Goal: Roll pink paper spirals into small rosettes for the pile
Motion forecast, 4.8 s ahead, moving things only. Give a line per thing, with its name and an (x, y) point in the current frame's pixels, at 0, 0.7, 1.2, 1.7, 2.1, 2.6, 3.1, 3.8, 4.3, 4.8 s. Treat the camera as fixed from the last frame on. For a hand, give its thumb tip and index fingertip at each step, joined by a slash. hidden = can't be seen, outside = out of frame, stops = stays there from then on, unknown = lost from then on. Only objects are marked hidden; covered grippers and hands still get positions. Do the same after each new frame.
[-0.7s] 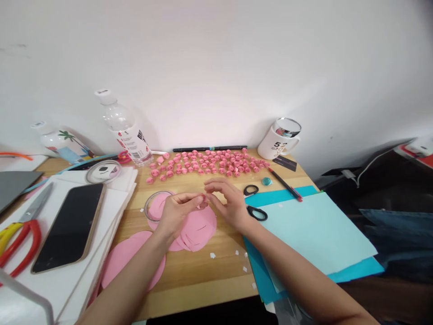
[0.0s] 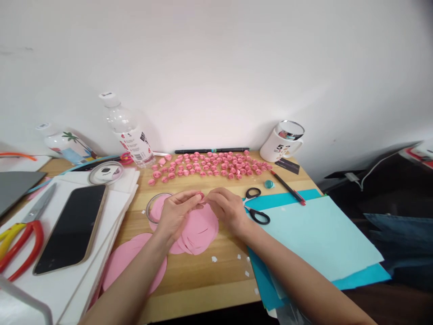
left hand: (201, 197)/(201, 193) (204, 198)/(200, 193) (206, 199)/(202, 192) (206, 199)/(202, 193) (206, 199)/(203, 194) (208, 201)/(205, 195) (207, 202)/(207, 197) (206, 201)/(204, 187) (206, 202)/(202, 184) (206, 201)/(204, 190)
right hand: (210, 202)/(203, 202) (207, 199)/(209, 193) (207, 198)/(205, 196) (207, 199)/(207, 197) (208, 198)/(205, 195) (208, 199)/(205, 198) (209, 202)/(206, 201) stops

